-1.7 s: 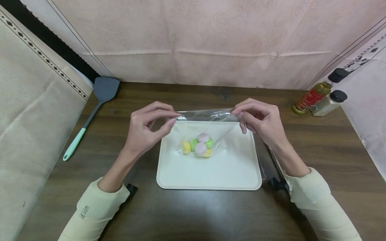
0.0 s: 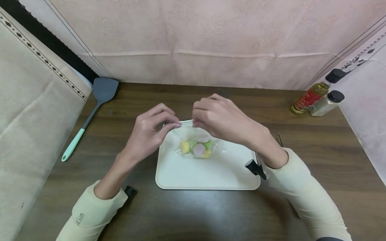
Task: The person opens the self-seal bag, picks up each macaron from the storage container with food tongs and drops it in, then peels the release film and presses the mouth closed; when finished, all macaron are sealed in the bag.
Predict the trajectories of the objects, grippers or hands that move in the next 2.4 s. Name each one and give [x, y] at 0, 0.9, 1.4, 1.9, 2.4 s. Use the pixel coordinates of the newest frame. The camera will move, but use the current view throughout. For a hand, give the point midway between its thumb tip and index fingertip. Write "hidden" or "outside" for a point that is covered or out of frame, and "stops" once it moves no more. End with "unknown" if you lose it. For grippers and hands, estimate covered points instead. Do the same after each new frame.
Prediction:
right hand: [195, 125] [216, 126] [229, 127] [235, 125] [239, 128]

